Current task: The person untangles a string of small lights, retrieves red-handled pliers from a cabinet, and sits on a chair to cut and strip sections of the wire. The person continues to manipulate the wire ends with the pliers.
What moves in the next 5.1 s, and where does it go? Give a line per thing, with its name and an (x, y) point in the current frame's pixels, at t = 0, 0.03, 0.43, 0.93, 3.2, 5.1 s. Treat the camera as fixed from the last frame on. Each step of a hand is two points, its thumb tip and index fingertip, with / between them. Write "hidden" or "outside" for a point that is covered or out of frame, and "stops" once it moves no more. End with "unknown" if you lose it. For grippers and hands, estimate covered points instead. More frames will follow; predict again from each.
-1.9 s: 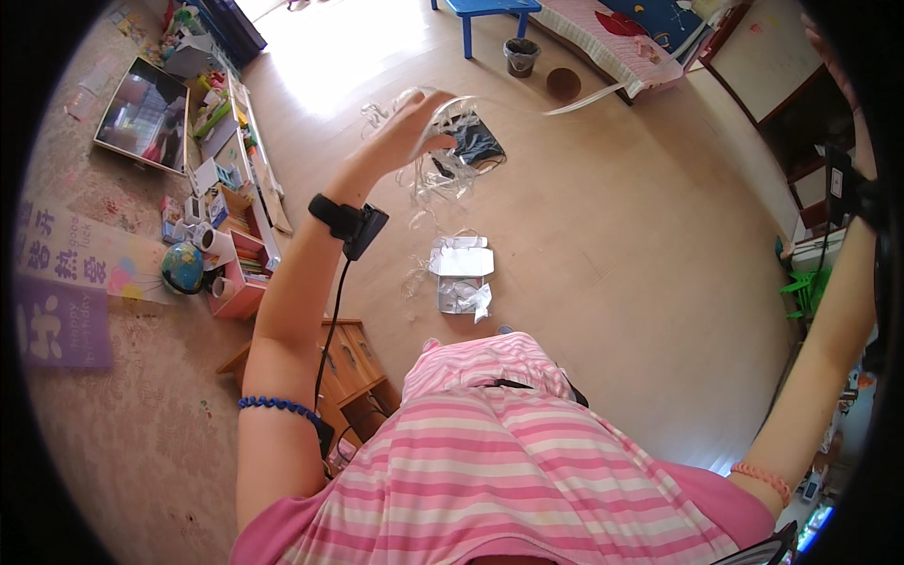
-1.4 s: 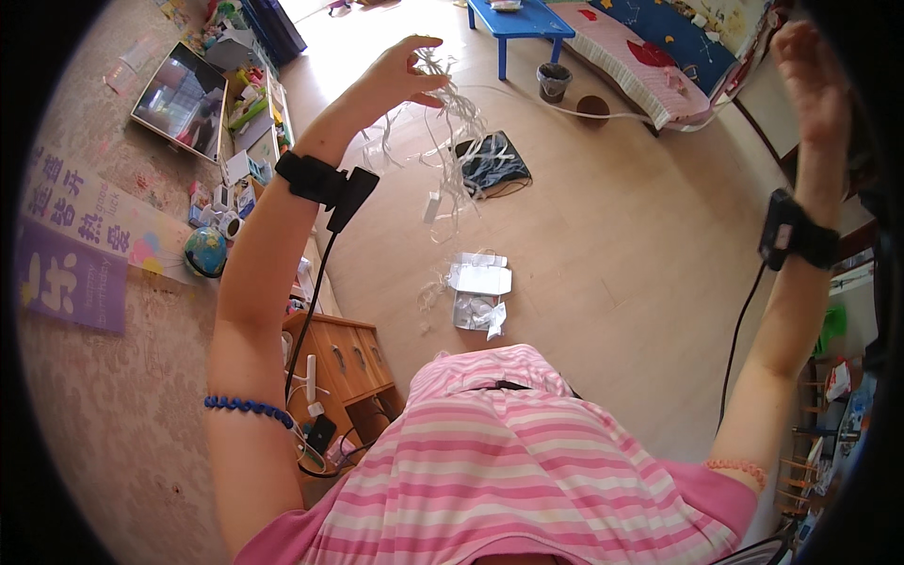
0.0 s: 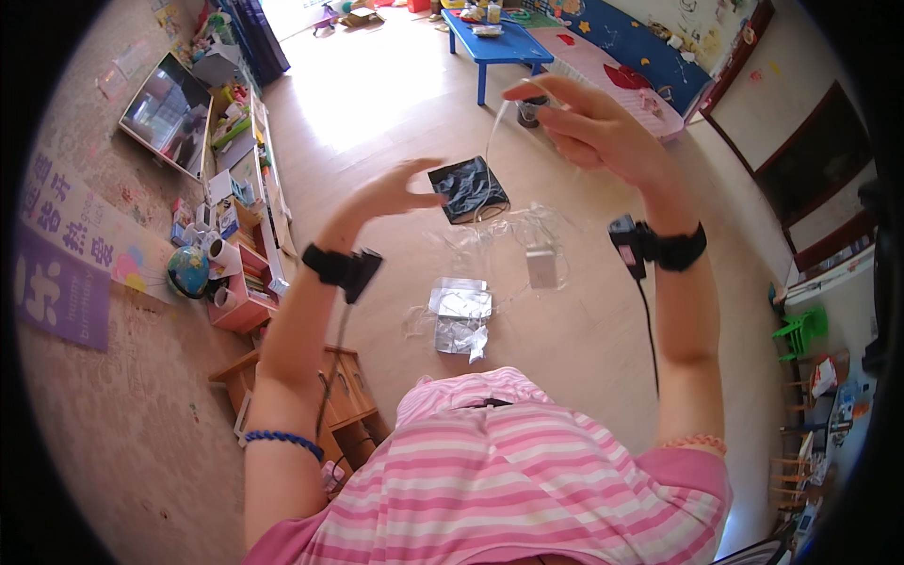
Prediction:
clear wire string of small lights: (508, 229) (510, 230) (513, 205) (519, 193) (449, 235) (449, 267)
left hand: (431, 187)/(431, 168) (463, 192)/(467, 168) (416, 182)/(424, 191) (271, 21)/(287, 27) (469, 191)/(462, 173) (382, 315)/(389, 296)
right hand: (565, 106)/(528, 103) (544, 107)/(509, 105) (701, 89)/(676, 85) (684, 136)/(687, 160) (751, 89)/(755, 90) (826, 154)/(818, 149)

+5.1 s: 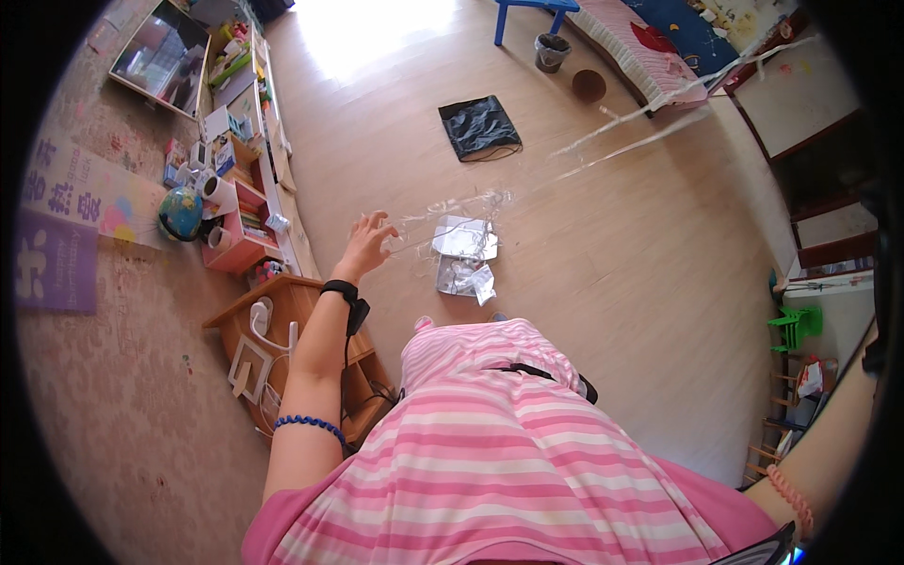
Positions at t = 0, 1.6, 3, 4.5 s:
clear wire string of small lights: (473, 206) (510, 231) (560, 209) (692, 269)
left hand: (388, 254)/(396, 234) (389, 255)/(387, 231) (497, 101)/(517, 95) (680, 239)/(667, 227)

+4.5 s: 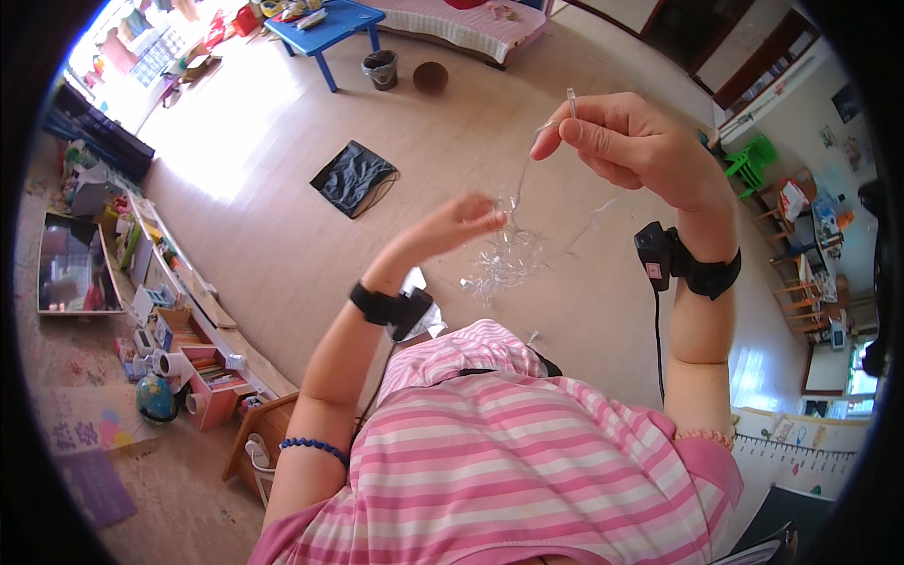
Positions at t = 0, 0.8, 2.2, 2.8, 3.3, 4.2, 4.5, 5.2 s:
clear wire string of small lights: (511, 251) (445, 230) (348, 254) (459, 276) (450, 319) (429, 308) stops
left hand: (506, 213)/(496, 203) (346, 144)/(368, 141) (95, 193)/(97, 178) (218, 264)/(222, 257) (435, 328)/(436, 312) (420, 330)/(422, 315) (428, 322)/(432, 293) (424, 321)/(378, 242)
right hand: (561, 125)/(542, 156) (743, 232)/(730, 231) (837, 286)/(831, 274) (781, 242)/(771, 249) (840, 264)/(826, 256) (457, 351)/(454, 328) (449, 334)/(453, 329) (466, 327)/(466, 321)

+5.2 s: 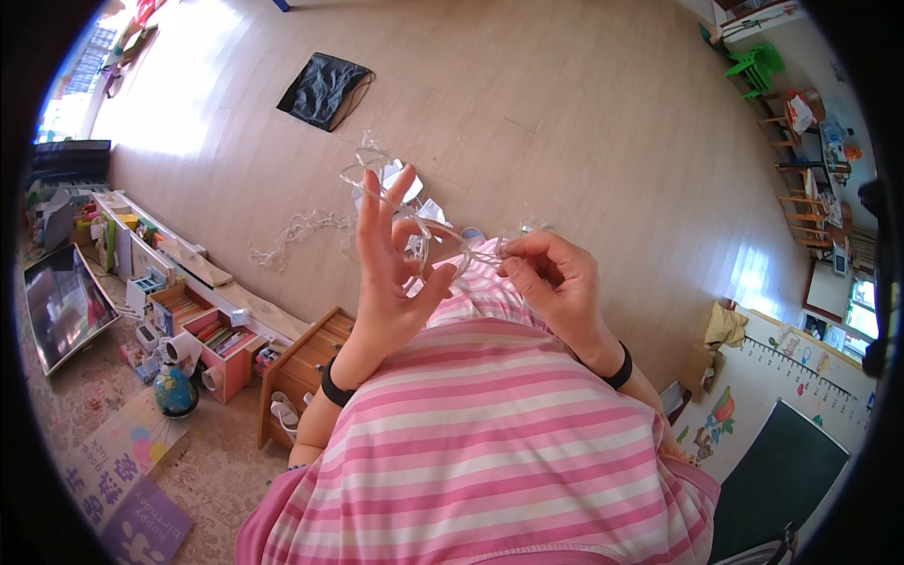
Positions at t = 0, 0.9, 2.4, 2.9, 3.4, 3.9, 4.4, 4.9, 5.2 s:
clear wire string of small lights: (452, 251) (480, 250) (435, 251) (492, 232) (511, 226) (583, 229) (564, 217) (548, 211) (527, 208)
left hand: (451, 263)/(371, 169) (471, 268)/(470, 248) (348, 212)/(354, 213) (312, 213)/(327, 227) (339, 220)/(354, 229) (410, 253)/(401, 214) (513, 209)/(510, 228) (475, 187)/(495, 195) (449, 182)/(473, 186)
right hand: (507, 262)/(505, 255) (497, 273)/(496, 266) (553, 306)/(557, 297) (735, 200)/(731, 221) (749, 190)/(744, 199) (753, 179)/(741, 187) (662, 224)/(676, 197) (682, 198)/(693, 199) (656, 204)/(668, 212)

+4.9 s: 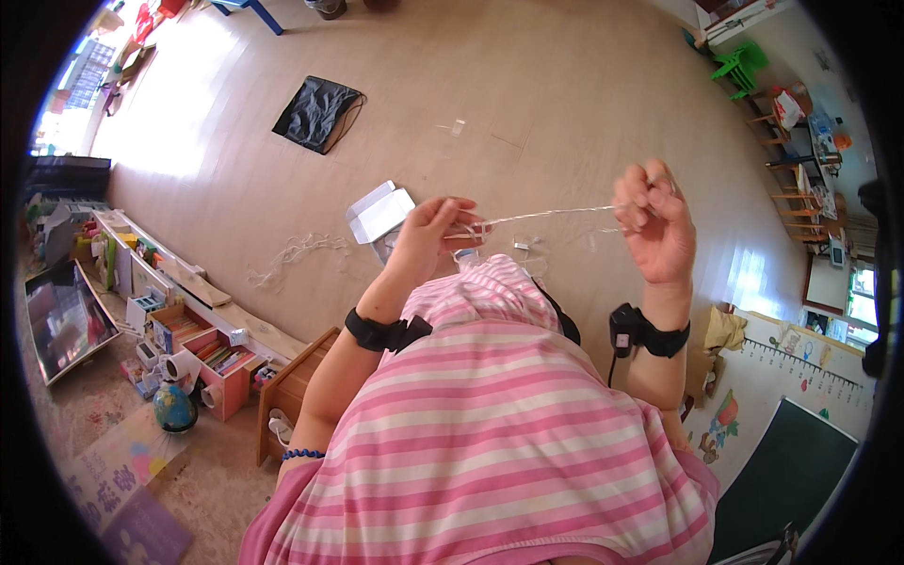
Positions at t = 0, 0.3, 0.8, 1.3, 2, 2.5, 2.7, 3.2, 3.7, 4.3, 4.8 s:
clear wire string of small lights: (523, 219) (504, 217) (470, 229) (455, 233) (456, 215) (451, 227) (441, 244) (472, 219) (504, 213) (512, 209) (482, 236)
left hand: (455, 200)/(476, 207) (427, 195)/(450, 198) (454, 222)/(456, 222) (472, 237)/(459, 222) (366, 201)/(402, 187) (296, 213)/(335, 179) (311, 186)/(320, 145) (407, 215)/(405, 212) (451, 208)/(456, 221) (395, 248)/(407, 227) (380, 226)/(391, 225)
right hand: (651, 194)/(664, 195) (634, 206)/(647, 213) (493, 235)/(493, 221) (475, 232)/(479, 215) (518, 208)/(512, 189) (545, 219)/(543, 213) (539, 247)/(538, 239) (600, 184)/(600, 195) (638, 164)/(633, 179) (626, 192)/(627, 194) (630, 200)/(631, 198)

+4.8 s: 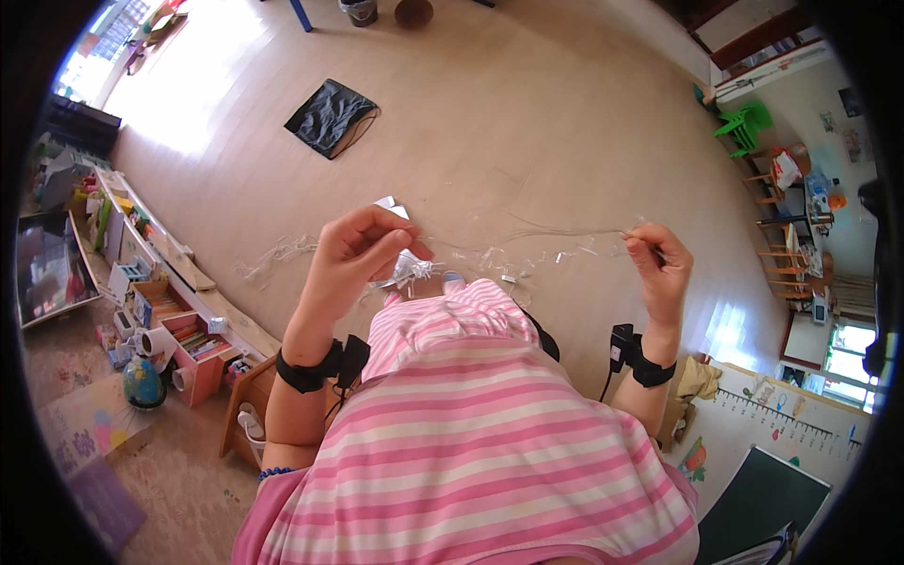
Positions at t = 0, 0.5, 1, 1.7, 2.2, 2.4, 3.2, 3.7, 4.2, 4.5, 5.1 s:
clear wire string of small lights: (494, 254) (530, 251) (550, 265) (527, 261) (518, 254) (505, 251) (455, 303) (387, 307) (501, 301) (457, 266) (488, 229)
left hand: (403, 231)/(413, 231) (420, 237)/(419, 243) (441, 281)/(441, 283) (469, 298)/(469, 303) (419, 243)/(414, 235) (411, 239)/(409, 233) (442, 278)/(426, 235) (464, 304)/(428, 229) (456, 329)/(460, 313) (397, 295)/(398, 288) (345, 276)/(354, 278)
right hand: (628, 239)/(629, 238) (618, 244)/(620, 238) (607, 250)/(605, 242) (601, 255)/(594, 250) (607, 243)/(603, 278) (590, 241)/(587, 273) (454, 266)/(457, 250) (467, 291)/(455, 284) (652, 281)/(643, 286) (823, 130)/(812, 114) (809, 153)/(800, 135)

